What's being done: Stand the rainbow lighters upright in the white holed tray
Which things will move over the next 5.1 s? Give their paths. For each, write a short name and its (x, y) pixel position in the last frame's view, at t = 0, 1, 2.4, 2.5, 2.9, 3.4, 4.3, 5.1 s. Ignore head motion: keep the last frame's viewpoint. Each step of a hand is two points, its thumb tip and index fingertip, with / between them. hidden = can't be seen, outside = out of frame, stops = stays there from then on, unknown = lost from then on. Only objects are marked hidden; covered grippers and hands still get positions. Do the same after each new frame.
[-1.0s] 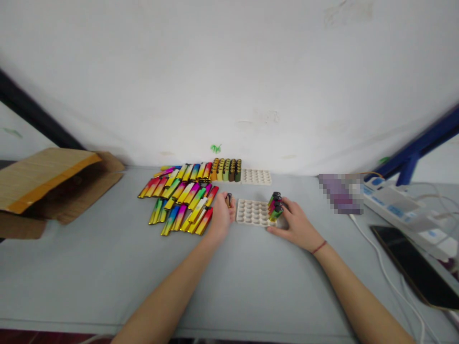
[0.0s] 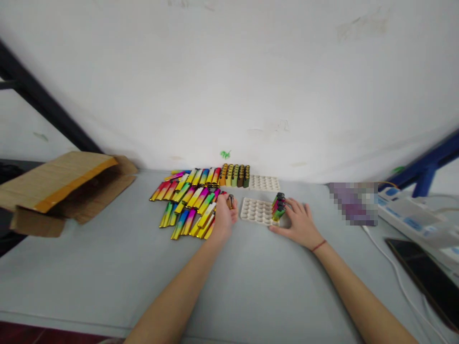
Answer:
gold rainbow lighter: (230, 203) (268, 216) (278, 219) stops
red and gold lighter: (209, 229) (209, 229) (209, 229) (209, 229) (217, 224) (225, 218) (234, 201) (225, 204)
left hand: (228, 193)/(232, 208) (271, 218)/(274, 213) (271, 222)/(279, 214) (270, 221)/(280, 213) (227, 206)/(224, 209) (230, 217)/(226, 215) (232, 190)/(236, 199) (222, 197)/(227, 208)

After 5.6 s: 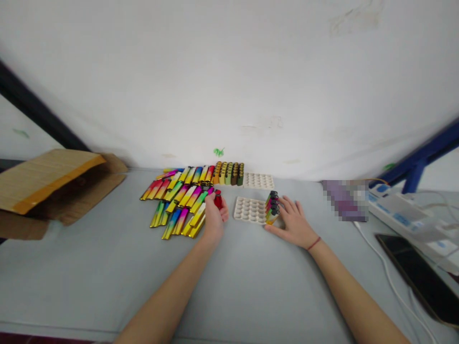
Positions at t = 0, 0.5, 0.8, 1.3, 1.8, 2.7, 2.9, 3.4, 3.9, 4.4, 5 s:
red and gold lighter: (218, 201) (217, 202) (218, 201) (250, 200) (256, 204) (261, 202) stops
red and gold lighter: (216, 199) (216, 199) (216, 199) (216, 199) (216, 199) (216, 199) (216, 199) (216, 196) (218, 196) (219, 190) (226, 198)
left hand: (213, 191)/(220, 205) (213, 195)/(219, 206) (211, 190)/(222, 199) (250, 201)/(251, 195) (256, 204)/(258, 198) (258, 202)/(261, 197) (250, 201)/(253, 194) (217, 197)/(212, 196) (216, 199)/(216, 196) (219, 195)/(219, 187) (225, 183)/(231, 197)

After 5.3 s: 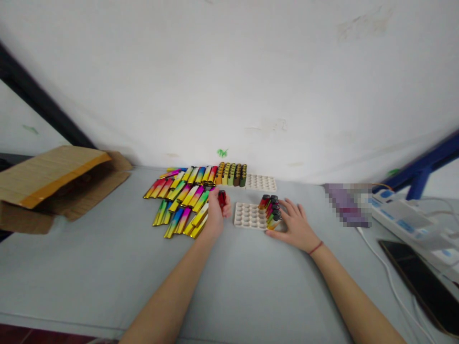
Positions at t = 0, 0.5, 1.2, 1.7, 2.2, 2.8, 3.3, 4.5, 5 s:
red and gold lighter: (222, 201) (226, 200) (227, 201) (233, 198) (258, 206) (263, 207) stops
silver and gold lighter: (200, 215) (200, 215) (200, 215) (200, 215) (200, 215) (200, 215) hidden (208, 187) (225, 198)
left hand: (219, 184)/(226, 203) (223, 191)/(226, 204) (226, 191)/(227, 205) (235, 192)/(237, 198) (258, 207)/(262, 203) (257, 210)/(264, 203) (220, 189)/(218, 190) (218, 180)/(210, 178) (224, 181)/(227, 187)

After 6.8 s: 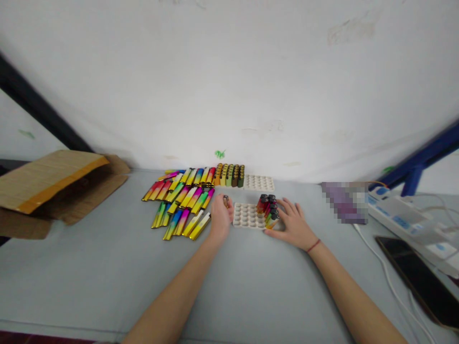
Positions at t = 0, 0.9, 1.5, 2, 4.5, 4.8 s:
silver and gold lighter: (227, 203) (253, 204) (260, 211) stops
silver and gold lighter: (199, 226) (199, 226) (199, 226) hidden (222, 201) (219, 201)
left hand: (224, 193)/(227, 206) (252, 202)/(254, 198) (260, 212)/(262, 208) (221, 200)/(218, 204) (218, 190)/(223, 204) (214, 188)/(222, 206)

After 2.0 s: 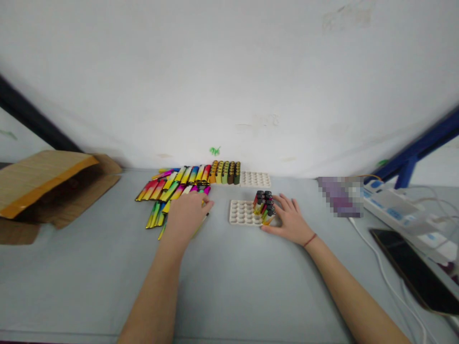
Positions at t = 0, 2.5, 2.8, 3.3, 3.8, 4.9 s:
silver and gold lighter: hidden (218, 199) (215, 199) (218, 198) (233, 197) (258, 212)
left hand: (217, 198)/(214, 202) (214, 188)/(219, 202) (209, 186)/(218, 204) (215, 189)/(220, 201) (232, 192)/(237, 195) (258, 212)/(264, 207)

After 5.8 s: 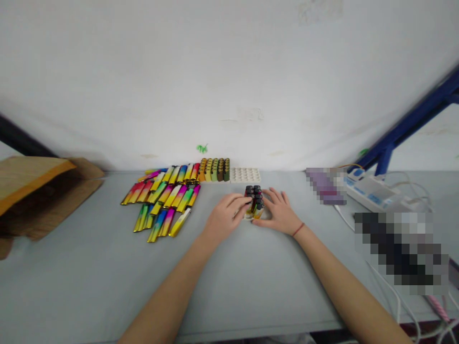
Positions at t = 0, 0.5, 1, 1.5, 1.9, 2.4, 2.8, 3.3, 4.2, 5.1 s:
silver and gold lighter: (179, 223) (181, 224) (183, 225) (195, 217) (213, 198) (209, 195) (211, 201) (210, 199) (208, 199) (242, 209)
left hand: (246, 207)/(252, 201) (203, 194)/(202, 200) (194, 209)/(184, 216) (202, 210)/(193, 215) (218, 188)/(214, 193) (212, 183)/(211, 189) (200, 179)/(214, 200) (207, 186)/(211, 203) (205, 189)/(209, 202) (245, 210)/(249, 205)

